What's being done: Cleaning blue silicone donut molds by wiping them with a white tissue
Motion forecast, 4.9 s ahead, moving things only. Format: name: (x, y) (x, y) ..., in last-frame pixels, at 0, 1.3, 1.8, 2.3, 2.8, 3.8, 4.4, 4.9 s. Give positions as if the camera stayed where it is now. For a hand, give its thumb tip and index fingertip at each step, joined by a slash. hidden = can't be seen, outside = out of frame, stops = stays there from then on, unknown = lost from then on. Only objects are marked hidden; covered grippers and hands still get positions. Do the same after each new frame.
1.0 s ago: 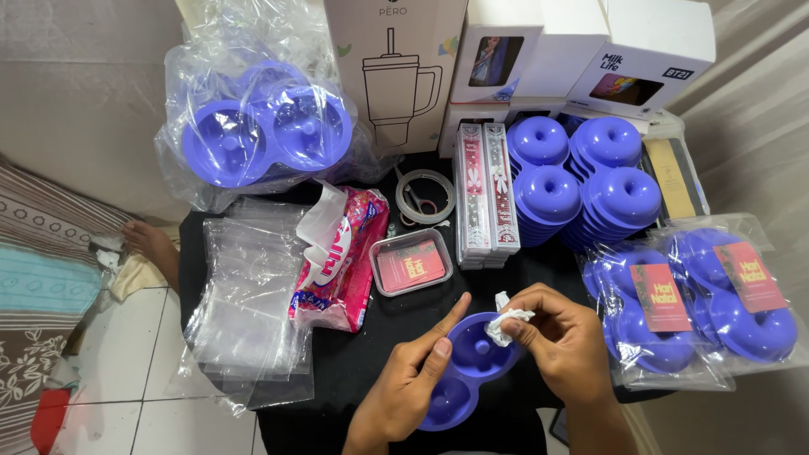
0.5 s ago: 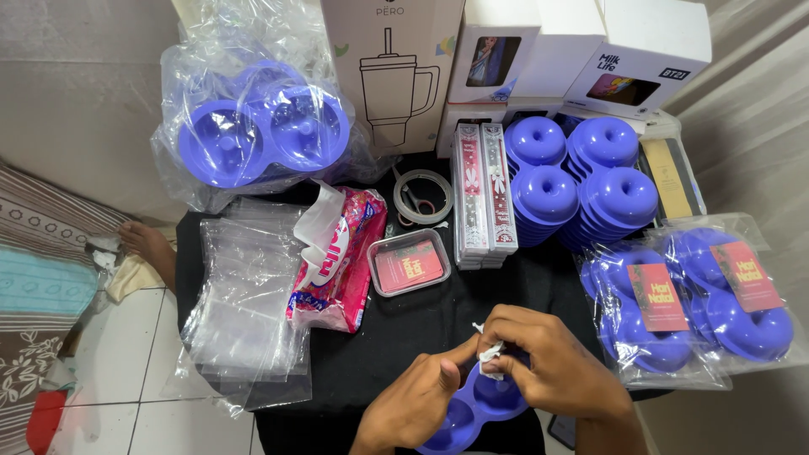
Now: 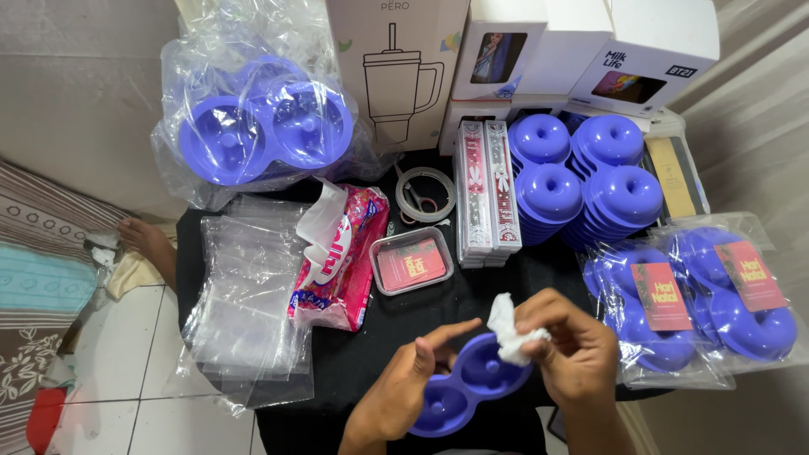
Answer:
blue two-cavity silicone donut mold: (466, 385) (470, 359) (477, 363) (475, 355) (463, 357) (463, 370) (462, 370) (464, 355)
crumpled white tissue: (513, 332) (521, 313) (506, 321) (445, 346) (477, 294) (507, 305) (478, 323) (500, 343)
left hand: (424, 344)/(479, 325) (430, 320)/(466, 316) (439, 333)/(466, 315) (449, 335)/(454, 301) (433, 330)/(460, 288) (434, 325)/(470, 307) (437, 331)/(464, 296) (434, 327)/(456, 288)
right hand: (529, 345)/(522, 336) (534, 330)/(544, 322) (522, 339)/(526, 330) (461, 374)/(449, 365) (483, 316)/(484, 307) (521, 321)/(513, 311) (502, 326)/(481, 317) (516, 323)/(505, 342)

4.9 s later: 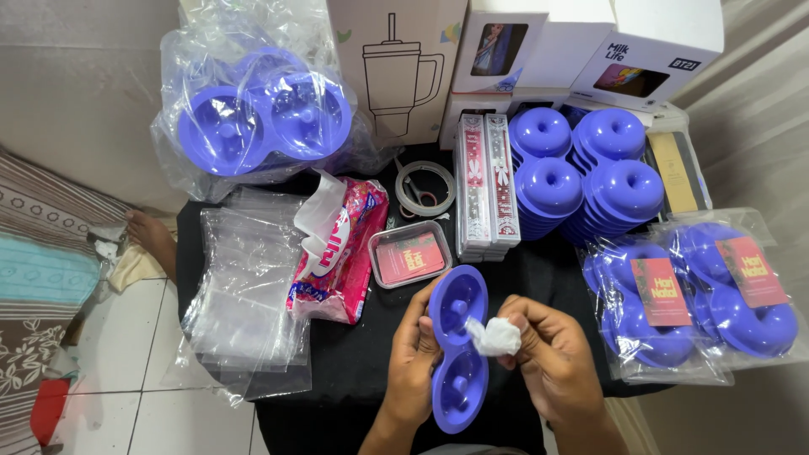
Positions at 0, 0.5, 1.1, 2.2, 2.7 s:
blue two-cavity silicone donut mold: (459, 348) (471, 357) (453, 350) (472, 367) (450, 363)
crumpled white tissue: (496, 336) (483, 318) (486, 301) (451, 314) (514, 312)
left hand: (428, 320)/(451, 281) (466, 332)/(469, 281) (415, 313)/(444, 287) (451, 326)/(469, 310) (423, 314)/(457, 303)
right hand: (512, 315)/(501, 334) (482, 297)/(478, 299) (515, 312)/(506, 317) (480, 331)/(467, 322) (544, 315)/(521, 318)

